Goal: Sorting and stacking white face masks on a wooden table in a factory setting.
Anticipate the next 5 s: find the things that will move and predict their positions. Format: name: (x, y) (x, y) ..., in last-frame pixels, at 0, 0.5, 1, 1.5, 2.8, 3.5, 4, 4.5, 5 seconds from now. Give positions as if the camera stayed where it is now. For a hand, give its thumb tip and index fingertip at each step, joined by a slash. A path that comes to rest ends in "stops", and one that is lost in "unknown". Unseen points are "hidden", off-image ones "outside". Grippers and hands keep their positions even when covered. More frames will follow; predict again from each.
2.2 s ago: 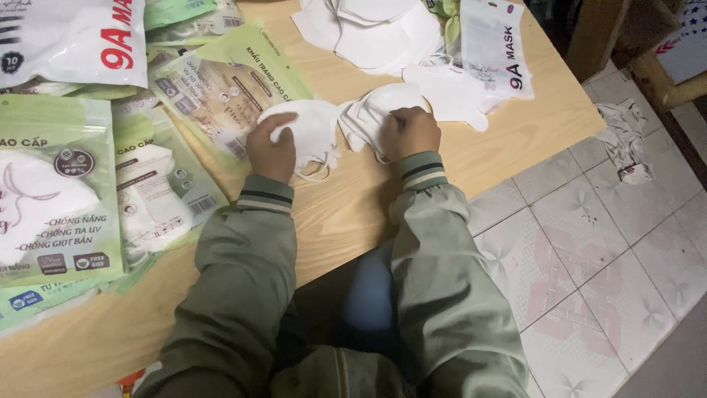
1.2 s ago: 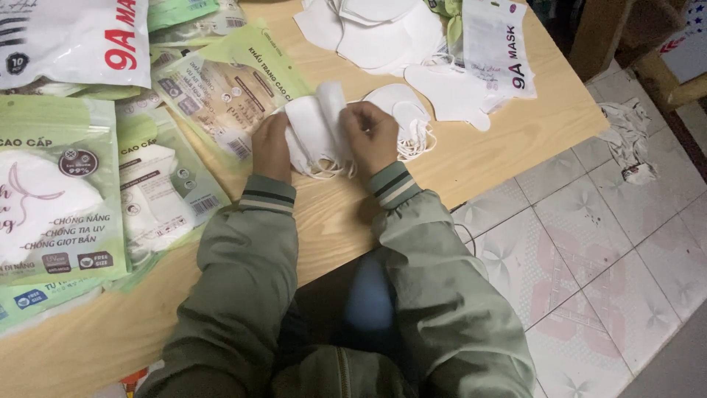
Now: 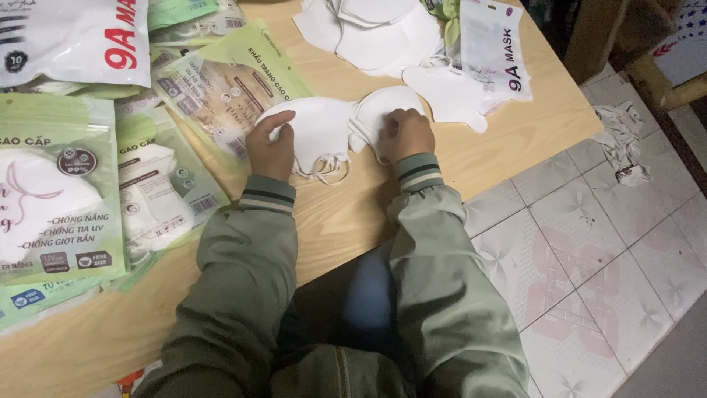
white face mask: (383, 111) (389, 108) (363, 101) (318, 124) hidden hidden hidden hidden hidden
white face mask: hidden hidden hidden hidden (372, 100) (320, 121) hidden hidden hidden
white face mask: hidden hidden hidden hidden hidden (388, 111) (368, 103) (319, 122) hidden
left hand: (287, 128)/(292, 113) (290, 129)/(295, 115) (299, 113)/(298, 113) (282, 126)/(281, 129) (291, 120)/(293, 114) (285, 122)/(285, 119) (300, 117)/(300, 116) (288, 121)/(288, 122) (287, 128)/(285, 108)
right hand: (387, 131)/(390, 119) (391, 135)/(391, 122) (362, 121)/(359, 109) (387, 136)/(387, 123) (377, 110)/(376, 105) (392, 131)/(390, 126) (379, 108)/(379, 102) (371, 130)/(373, 111) (392, 109)/(390, 105)

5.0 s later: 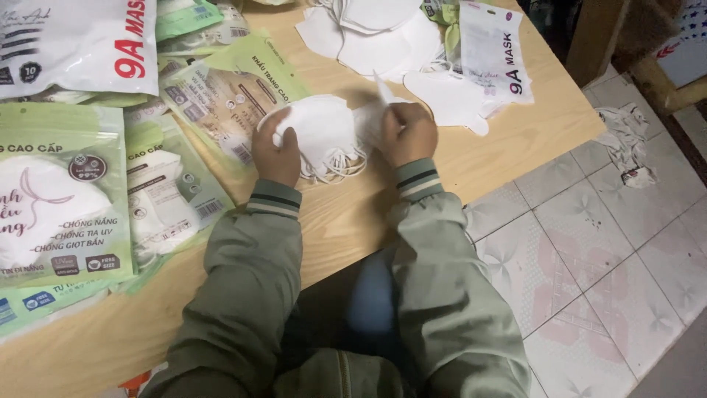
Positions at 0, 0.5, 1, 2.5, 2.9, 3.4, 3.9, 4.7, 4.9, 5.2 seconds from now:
white face mask: (378, 108) (325, 126) hidden hidden hidden hidden hidden hidden hidden hidden
white face mask: hidden hidden hidden (387, 121) (385, 118) (322, 130) hidden hidden hidden hidden
left hand: (289, 132)/(286, 112) (292, 128)/(290, 120) (297, 127)/(299, 121) (298, 129)/(297, 124) (293, 133)/(293, 128) (293, 114)/(298, 130) (289, 117)/(287, 122) (294, 131)/(290, 108) (297, 134)/(305, 122) (297, 135)/(305, 124)
right hand: (392, 112)/(390, 108) (382, 130)/(382, 119) (395, 117)/(396, 110) (328, 142)/(328, 140) (390, 138)/(390, 131) (328, 149)/(328, 142) (383, 141)/(383, 133) (360, 126)/(359, 119) (382, 147)/(389, 134) (401, 132)/(402, 128)

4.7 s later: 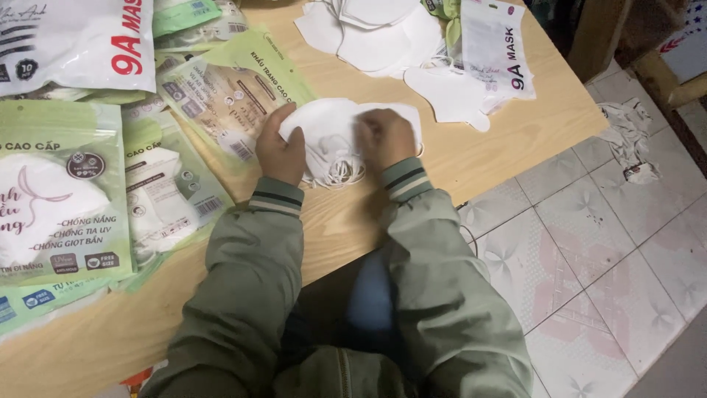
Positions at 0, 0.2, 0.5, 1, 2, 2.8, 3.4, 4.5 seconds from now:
stack of white face masks: (325, 137) (330, 136) (330, 136) (323, 143) (323, 130) (325, 141) (262, 97) (319, 141)
pile of white face masks: hidden hidden hidden hidden hidden hidden (325, 134) (399, 110)
white face mask: hidden (387, 118) (385, 117) (330, 118) (322, 116) hidden hidden hidden
white face mask: hidden hidden hidden (390, 121) (387, 124) (323, 121) hidden hidden
left hand: (294, 128)/(290, 105) (297, 131)/(305, 119) (297, 132)/(304, 120) (313, 112)/(310, 117) (282, 121)/(281, 122) (285, 107)/(281, 106) (258, 117)/(257, 111) (303, 139)/(282, 103)
right hand: (360, 122)/(359, 116) (382, 144)/(390, 131) (401, 128)/(403, 125) (340, 133)/(340, 129) (424, 101)/(425, 100) (357, 112)/(356, 107) (312, 168)/(312, 135) (384, 108)/(388, 103)

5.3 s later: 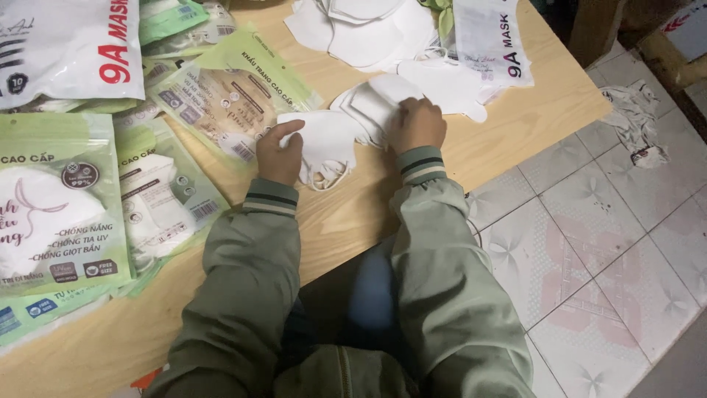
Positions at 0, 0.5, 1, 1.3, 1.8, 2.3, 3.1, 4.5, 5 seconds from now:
white face mask: (389, 99) (316, 129) (321, 132) hidden hidden hidden hidden hidden hidden
white face mask: hidden hidden (380, 107) (324, 127) (321, 132) hidden hidden hidden hidden
left hand: (298, 139)/(302, 122) (294, 133)/(292, 129) (294, 135)/(302, 122) (299, 118)/(301, 127) (289, 136)/(284, 108) (300, 121)/(300, 124) (294, 136)/(301, 125) (301, 114)/(304, 122) (298, 137)/(303, 122)
right hand: (400, 117)/(403, 108) (324, 143)/(322, 133) (394, 114)/(394, 111) (332, 136)/(335, 132) (395, 133)/(396, 118) (365, 121)/(365, 111) (402, 123)/(401, 117) (358, 127)/(356, 121) (388, 133)/(389, 119)

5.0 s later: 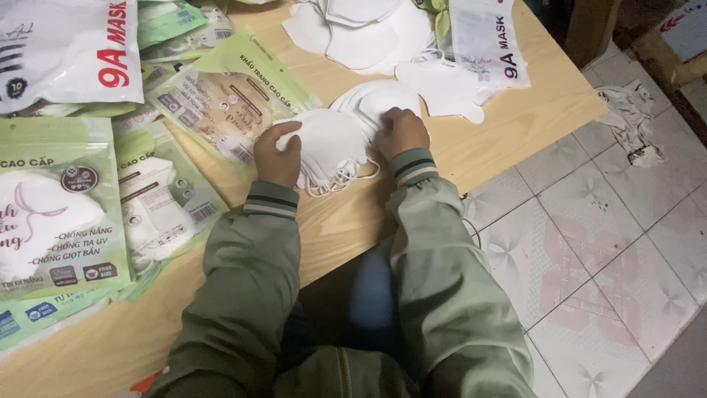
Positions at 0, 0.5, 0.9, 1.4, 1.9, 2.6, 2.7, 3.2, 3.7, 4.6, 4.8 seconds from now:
stack of white face masks: (328, 146) (319, 151) (333, 143) (321, 146) (303, 161) (334, 149) (333, 148) (338, 157) (342, 157) (342, 153) (346, 158)
white face mask: hidden hidden hidden hidden hidden hidden hidden hidden hidden (397, 86) (344, 112)
left hand: (295, 138)/(300, 123) (299, 118)/(301, 127) (298, 134)/(301, 130) (292, 133)/(287, 132) (289, 142)/(282, 143) (304, 128)/(298, 128) (300, 131)/(293, 128) (306, 139)/(318, 129) (315, 118)/(323, 130) (313, 136)/(319, 131) (310, 117)/(322, 131)
right hand: (385, 133)/(386, 119) (344, 131)/(340, 123) (367, 111)/(379, 98) (349, 102)/(351, 106) (324, 128)/(324, 118) (392, 122)/(402, 117) (397, 123)/(396, 121) (389, 123)/(389, 124) (377, 125)/(372, 124) (416, 95)/(416, 97) (372, 109)/(376, 111)

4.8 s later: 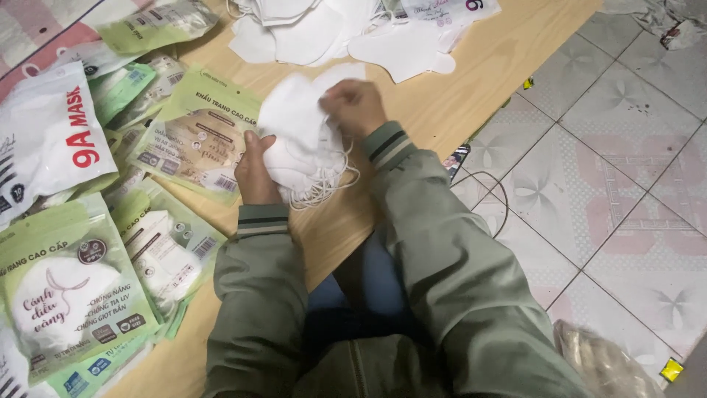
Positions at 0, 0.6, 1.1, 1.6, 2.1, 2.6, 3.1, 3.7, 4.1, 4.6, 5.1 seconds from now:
stack of white face masks: (306, 158) (300, 154) (304, 161) (305, 151) (311, 152) (309, 150) (309, 152) (312, 150) (315, 154) (306, 145) (271, 130)
white face mask: (294, 113) (293, 143) hidden hidden hidden hidden hidden hidden hidden hidden hidden
white face mask: hidden (334, 90) (293, 134) (299, 140) hidden hidden hidden hidden hidden hidden hidden
white face mask: hidden hidden hidden (332, 92) (335, 97) (345, 72) (306, 143) hidden hidden hidden hidden
white face mask: hidden hidden hidden hidden hidden hidden (339, 94) (339, 78) (309, 140) hidden hidden
white face mask: hidden hidden hidden hidden hidden hidden hidden hidden (330, 95) (345, 53) (268, 116)
left hand: (252, 132)/(276, 139) (275, 152)/(260, 134) (259, 135)/(272, 136) (274, 152)/(267, 135) (274, 151)/(277, 139) (276, 149)/(276, 140) (260, 141)/(277, 148) (271, 144)/(278, 147) (282, 147)/(278, 143) (262, 144)/(264, 135) (243, 140)/(230, 135)
right hand: (321, 100)/(326, 100) (364, 92)/(364, 90) (317, 117)/(319, 115) (359, 96)/(356, 94) (355, 85)/(367, 82) (365, 78)/(364, 77) (356, 101)/(355, 90) (354, 91)/(355, 86) (345, 93)/(353, 82) (372, 60)/(375, 56) (290, 136)/(290, 131)

